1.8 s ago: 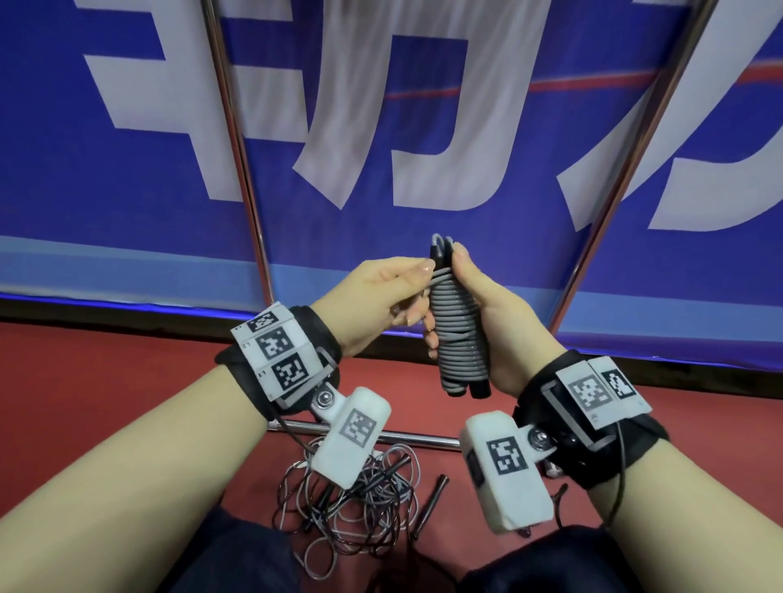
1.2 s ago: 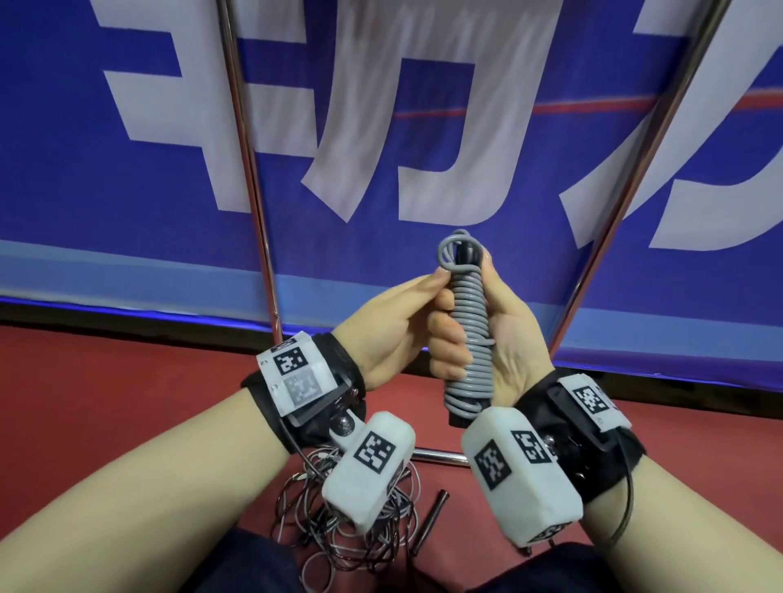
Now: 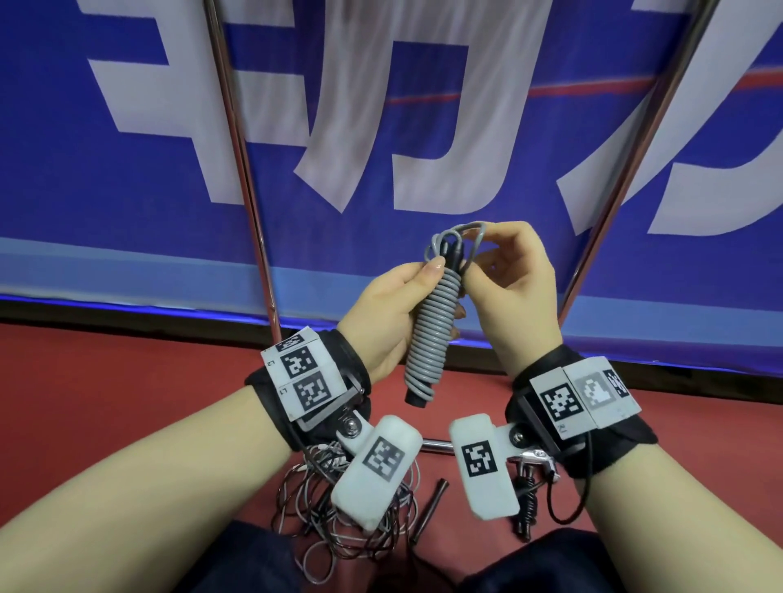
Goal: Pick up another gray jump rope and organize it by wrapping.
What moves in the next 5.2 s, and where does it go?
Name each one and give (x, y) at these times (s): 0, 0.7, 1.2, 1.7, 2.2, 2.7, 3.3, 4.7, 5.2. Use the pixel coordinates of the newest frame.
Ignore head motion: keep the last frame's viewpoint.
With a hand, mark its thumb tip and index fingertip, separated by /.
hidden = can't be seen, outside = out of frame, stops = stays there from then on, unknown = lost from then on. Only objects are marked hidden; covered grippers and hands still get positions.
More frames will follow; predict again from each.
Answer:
gray jump rope with black handles: (434, 322) (406, 304) (417, 316) (415, 310) (400, 312) (406, 326) (405, 341) (441, 339) (444, 334)
left hand: (438, 261)/(457, 283) (401, 248)/(423, 249) (418, 260)/(443, 258) (412, 249)/(436, 243) (404, 259)/(416, 249) (421, 267)/(432, 267) (405, 274)/(398, 282) (425, 276)/(413, 266) (429, 275)/(431, 268)
right hand: (460, 264)/(471, 236) (434, 263)/(430, 254) (430, 252)/(445, 217) (446, 240)/(458, 216) (435, 259)/(434, 274) (444, 279)/(441, 291) (424, 282)/(420, 293) (437, 275)/(440, 265) (437, 266)/(415, 284)

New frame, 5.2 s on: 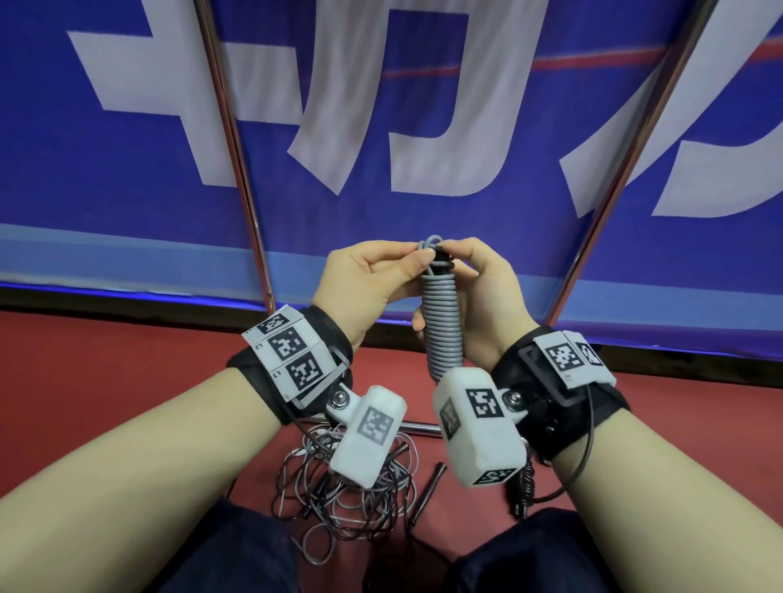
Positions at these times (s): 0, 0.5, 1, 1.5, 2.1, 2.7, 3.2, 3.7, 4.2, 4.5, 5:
gray jump rope with black handles: (442, 318) (447, 311) (449, 319) (443, 322) (441, 313) (425, 317) (437, 287) (408, 352) (388, 354) (391, 334) (370, 169)
left hand: (427, 256)/(428, 249) (432, 246)/(441, 243) (422, 263)/(430, 249) (410, 274)/(417, 278) (413, 251)/(419, 268) (412, 251)/(414, 263) (406, 266)/(394, 295) (406, 278)/(407, 277) (405, 282)/(391, 266) (403, 258)/(387, 244) (376, 85)/(388, 85)
right hand: (435, 247)/(412, 266) (441, 243)/(412, 248) (429, 253)/(413, 265) (435, 261)/(406, 276) (430, 249)/(408, 265) (384, 334)/(405, 319) (465, 318)/(459, 292) (389, 341)/(399, 286) (412, 305)/(418, 307) (405, 280)/(411, 280) (384, 89)/(401, 87)

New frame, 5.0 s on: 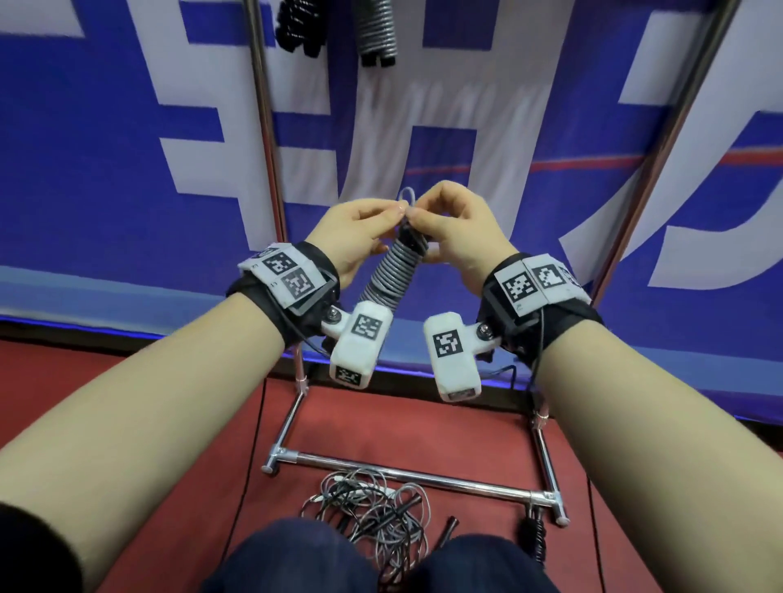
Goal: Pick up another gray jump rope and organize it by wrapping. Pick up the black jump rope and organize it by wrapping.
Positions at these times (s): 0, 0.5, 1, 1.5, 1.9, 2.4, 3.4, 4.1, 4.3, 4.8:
gray jump rope with black handles: (395, 269) (417, 100) outside outside outside outside hidden hidden hidden hidden
black jump rope: (394, 531) (394, 531) (394, 531) (394, 531) (394, 531) (394, 531) (394, 531) (411, 533) (412, 540) (417, 524)
left hand: (401, 207)/(411, 208) (427, 19)/(429, 18) outside outside outside outside (371, 428)/(367, 448) (386, 522)/(381, 519) (384, 532)/(381, 525) (388, 504)/(370, 498)
right hand: (408, 213)/(421, 215) (437, 14)/(458, 10) outside outside outside (479, 20)/(469, 19) (411, 485)/(411, 490) (434, 524)/(443, 538) (423, 528)/(434, 545) (449, 506)/(452, 507)

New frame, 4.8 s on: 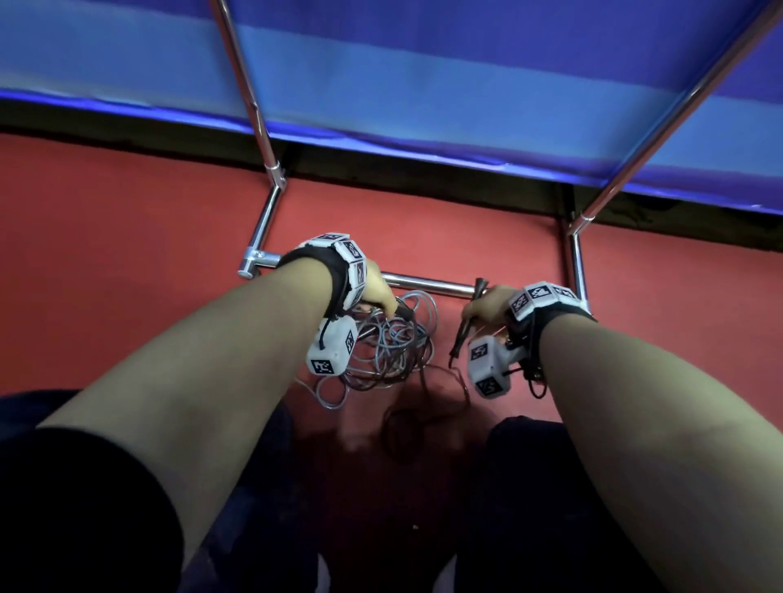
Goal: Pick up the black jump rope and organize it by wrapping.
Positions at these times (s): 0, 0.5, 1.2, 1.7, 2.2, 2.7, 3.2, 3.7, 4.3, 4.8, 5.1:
black jump rope: (428, 336) (502, 288) (486, 89) (518, 77) (461, 176) (476, 95) (528, 31) (630, 20) (545, 39) (542, 57) (526, 75)
left hand: (392, 315)/(369, 309) (403, 175)/(376, 208) (484, 92)/(492, 131) (496, 135)/(481, 156) (458, 136)/(415, 179) (478, 1)/(445, 71) (455, 94)/(463, 101) (472, 186)/(486, 170) (515, 208)/(506, 186) (508, 172)/(497, 160) (494, 165)/(460, 167)
right hand: (467, 317)/(469, 317) (496, 257)/(501, 265) (476, 47)/(464, 83) (533, 36)/(549, 73) (461, 167)/(432, 148) (444, 144)/(472, 156) (420, 11)/(490, 76) (560, 12)/(563, 47) outside/(515, 39) outside/(535, 40) outside/(497, 73)

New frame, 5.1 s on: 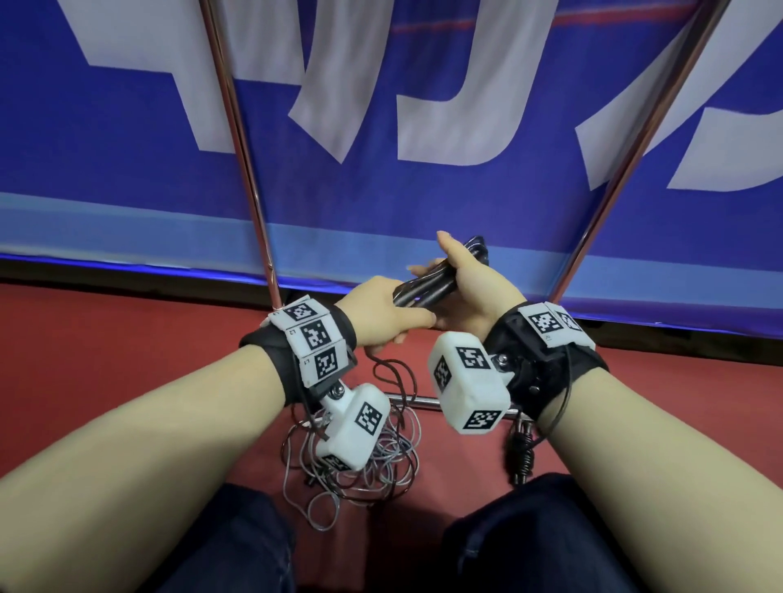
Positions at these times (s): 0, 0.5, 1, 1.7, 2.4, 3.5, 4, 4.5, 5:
black jump rope: (437, 280) (397, 337) (426, 308) (426, 313) (423, 311) (441, 282) (442, 292) (445, 292) (415, 364)
left hand: (434, 316)/(413, 319) (391, 357)/(383, 347) (417, 313)/(400, 314) (417, 312)/(414, 302) (420, 294)/(402, 306) (405, 260)/(409, 285) (404, 274)/(413, 293) (431, 359)/(423, 347) (384, 328)/(411, 325)
right hand: (436, 229)/(429, 268) (394, 342)/(401, 333) (431, 321)/(445, 325) (428, 322)/(433, 307) (420, 315)/(438, 308) (418, 309)/(452, 306) (413, 316)/(452, 321) (443, 313)/(465, 317) (438, 365)/(440, 366)

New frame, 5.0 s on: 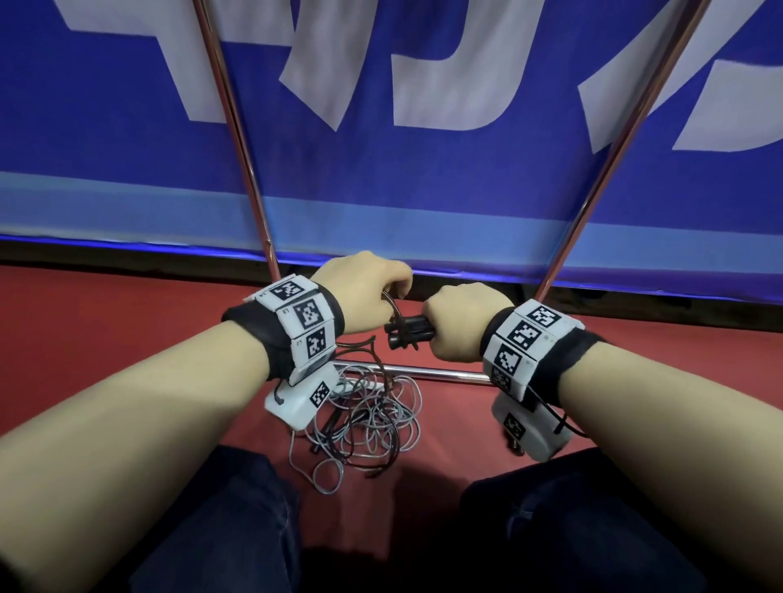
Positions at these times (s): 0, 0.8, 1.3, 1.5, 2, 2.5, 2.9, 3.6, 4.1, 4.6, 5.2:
black jump rope: (414, 330) (435, 263) (435, 249) (473, 264) (413, 328) (439, 263) (454, 239) (435, 285) (443, 291) (480, 287) (462, 277)
left hand: (382, 295)/(408, 291) (418, 310)/(427, 311) (425, 317)/(437, 315) (437, 322)/(432, 331) (397, 272)/(412, 259) (425, 302)/(434, 299) (430, 304)/(427, 308) (431, 283)/(431, 355) (452, 308)/(436, 343) (381, 308)/(377, 286) (430, 298)/(432, 301)
right hand: (436, 331)/(438, 332) (441, 284)/(460, 292) (455, 275)/(458, 273) (481, 276)/(490, 276) (435, 327)/(440, 328) (451, 278)/(467, 282) (474, 259)/(474, 258) (412, 300)/(450, 296) (437, 299)/(471, 307) (467, 295)/(500, 300) (455, 286)/(482, 289)

